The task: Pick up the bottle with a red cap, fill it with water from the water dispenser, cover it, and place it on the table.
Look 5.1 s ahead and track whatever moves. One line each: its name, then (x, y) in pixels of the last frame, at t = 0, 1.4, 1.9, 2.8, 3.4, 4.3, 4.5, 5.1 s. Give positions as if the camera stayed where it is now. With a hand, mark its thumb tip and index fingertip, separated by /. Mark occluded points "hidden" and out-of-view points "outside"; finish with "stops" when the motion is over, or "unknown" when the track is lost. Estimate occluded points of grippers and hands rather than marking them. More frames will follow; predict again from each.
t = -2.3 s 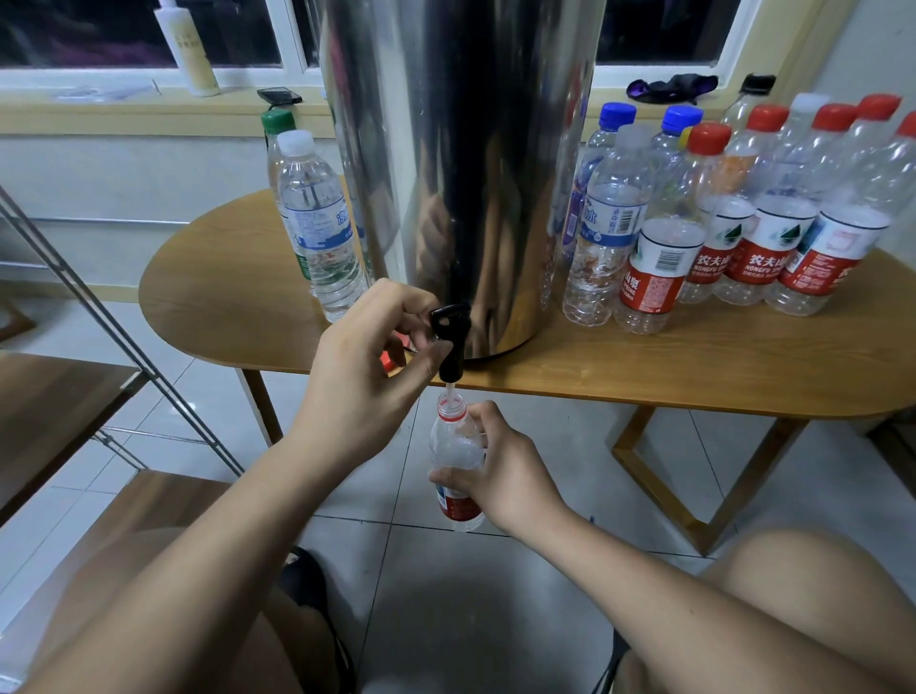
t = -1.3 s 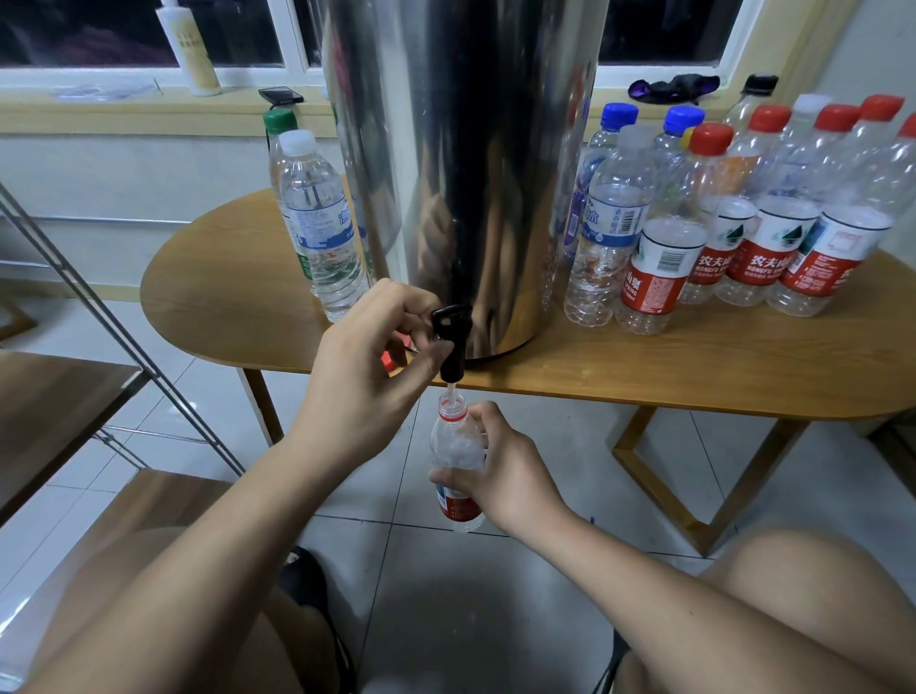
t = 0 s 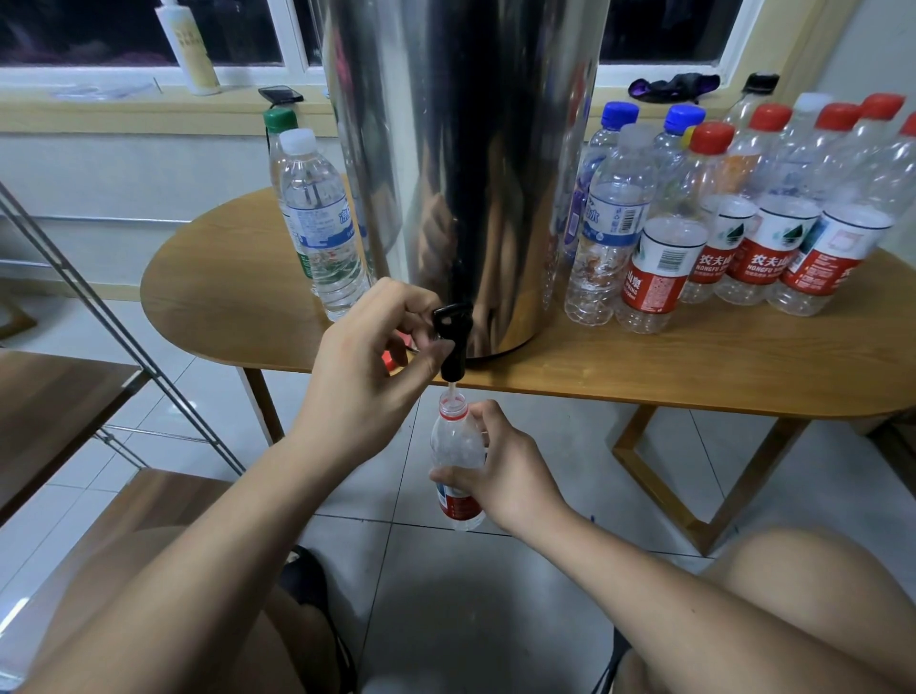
clear bottle with red label: (459, 467) (460, 466) (459, 467) (459, 467) (458, 468) (461, 471) (466, 479) (485, 496)
red bottle cap: (389, 359) (389, 359) (389, 359) (389, 359) (389, 359) (389, 359) (389, 359) (427, 394)
left hand: (440, 347)/(432, 324) (442, 347)/(431, 324) (441, 346)/(433, 325) (441, 347)/(432, 326) (440, 348)/(432, 325) (401, 349)/(400, 334) (392, 367)/(390, 344) (429, 410)/(424, 395)
right hand: (429, 471)/(463, 416) (431, 470)/(462, 417) (430, 470)/(462, 418) (430, 471)/(460, 416) (428, 471)/(459, 415) (431, 480)/(461, 419) (436, 489)/(465, 428) (457, 511)/(481, 442)

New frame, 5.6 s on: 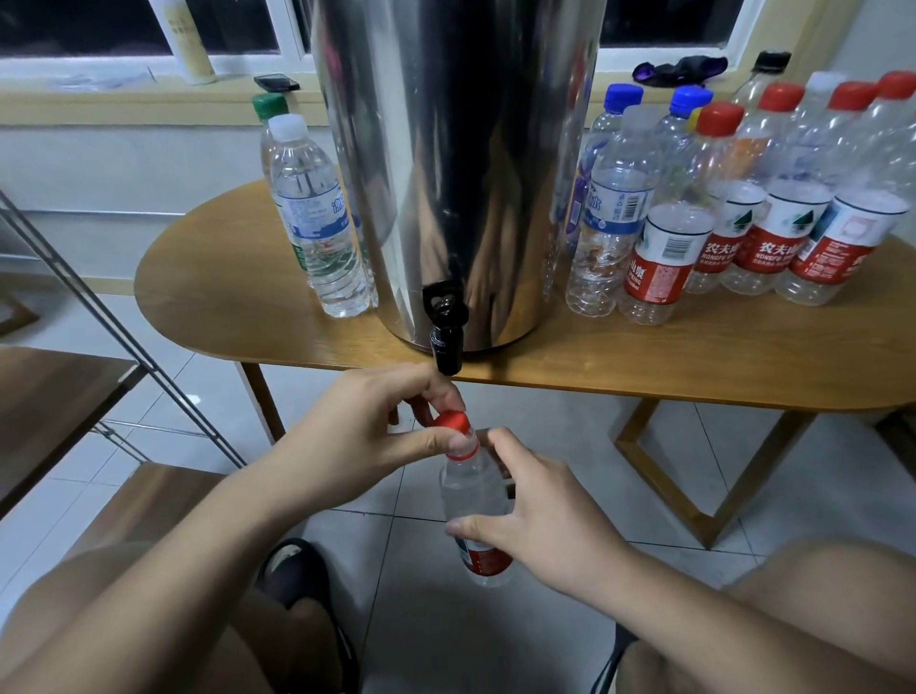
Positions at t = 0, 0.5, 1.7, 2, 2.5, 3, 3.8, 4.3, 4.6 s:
clear bottle with red label: (475, 504) (477, 507) (479, 512) (478, 510) (483, 498) (514, 435) (439, 412) (328, 258) (319, 240)
red bottle cap: (452, 425) (462, 433) (468, 439) (470, 430) (479, 429) (554, 344) (478, 317) (297, 145) (294, 133)
left hand: (465, 443)/(452, 420) (457, 449)/(475, 413) (464, 453)/(492, 425) (480, 453)/(469, 428) (470, 443)/(484, 413) (464, 507)/(465, 441) (438, 463)/(424, 411) (355, 311)/(323, 277) (345, 279)/(312, 258)
right hand: (445, 523)/(466, 446) (447, 525)/(468, 449) (443, 530)/(462, 441) (443, 524)/(474, 466) (454, 516)/(475, 451) (494, 450)/(520, 377) (481, 454)/(508, 364) (532, 402)/(546, 356) (556, 386)/(567, 348)

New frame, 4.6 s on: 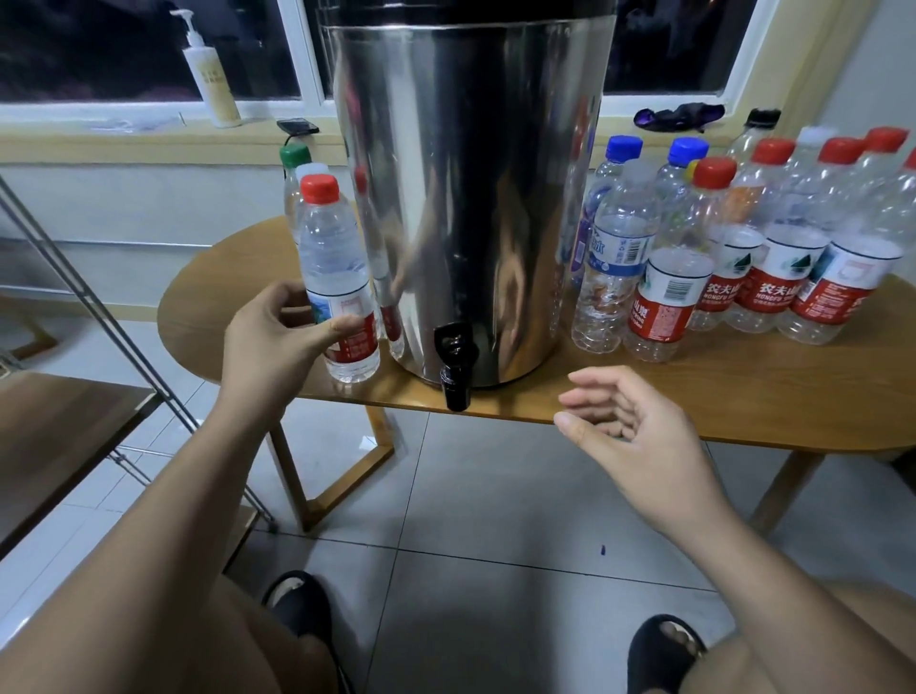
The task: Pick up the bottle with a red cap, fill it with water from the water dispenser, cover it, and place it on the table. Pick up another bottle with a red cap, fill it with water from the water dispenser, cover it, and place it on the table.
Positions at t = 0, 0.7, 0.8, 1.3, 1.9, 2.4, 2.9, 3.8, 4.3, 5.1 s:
clear bottle with red label: (338, 283) (340, 260) stops
clear bottle with red label: (677, 269) (677, 269) (677, 269) (678, 268) (654, 301) (499, 455) (507, 514) (505, 513) (502, 512) (495, 508)
red bottle cap: (714, 172) (714, 172) (714, 172) (715, 172) (697, 187) (473, 362) (460, 442) (449, 444) (445, 449) (431, 453)
left hand: (360, 317)/(329, 296) (347, 320)/(317, 301) (351, 334)/(329, 316) (408, 399)/(400, 391) (454, 431)/(444, 435) (446, 406)/(437, 390) (457, 446)/(465, 427) (463, 450)/(445, 441) (444, 461)/(453, 443) (440, 468)/(433, 451)
right hand: (562, 423)/(573, 386) (625, 371)/(642, 347) (639, 357)/(660, 337) (642, 310)/(705, 286) (607, 357)/(655, 322) (496, 521)/(507, 447) (483, 541)/(483, 439) (476, 545)/(484, 450) (473, 546)/(483, 452) (472, 547)/(478, 458)

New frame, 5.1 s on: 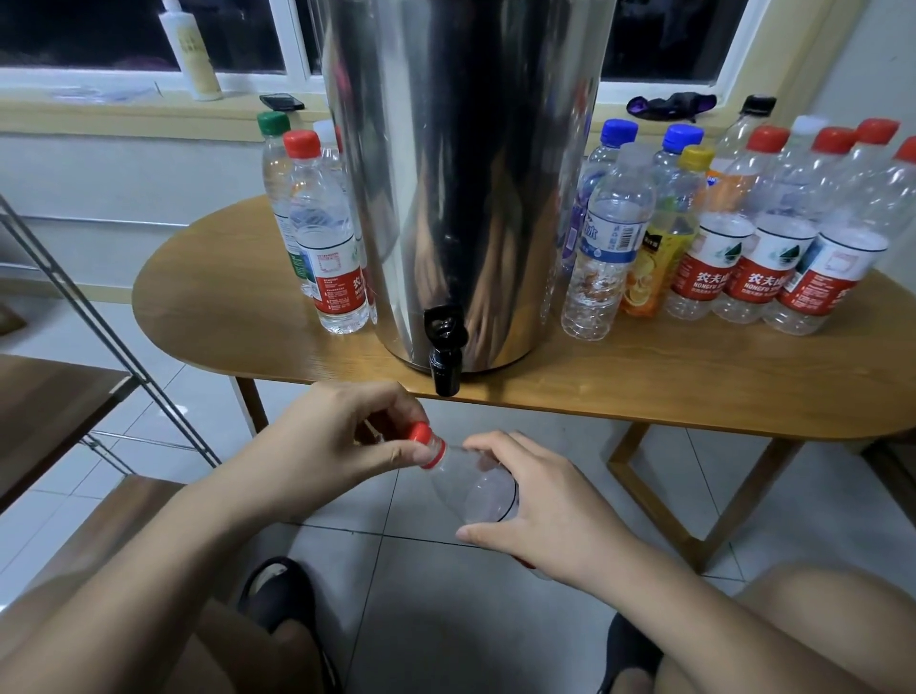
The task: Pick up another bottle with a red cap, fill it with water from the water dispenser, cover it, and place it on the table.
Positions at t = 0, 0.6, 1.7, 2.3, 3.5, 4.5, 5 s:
clear bottle with red label: (484, 494) (486, 485) (469, 473) (462, 478) (461, 484) (456, 477) (456, 476)
red bottle cap: (421, 436) (365, 366) hidden hidden hidden (382, 373) (382, 373)
left hand: (428, 453)/(421, 436) (377, 380)/(377, 352) (450, 371)/(430, 339) (447, 367)/(430, 340) (438, 357)/(434, 346) stops
right hand: (459, 533)/(467, 444) (455, 505)/(479, 427) (440, 490)/(468, 416) (435, 497)/(462, 431) stops

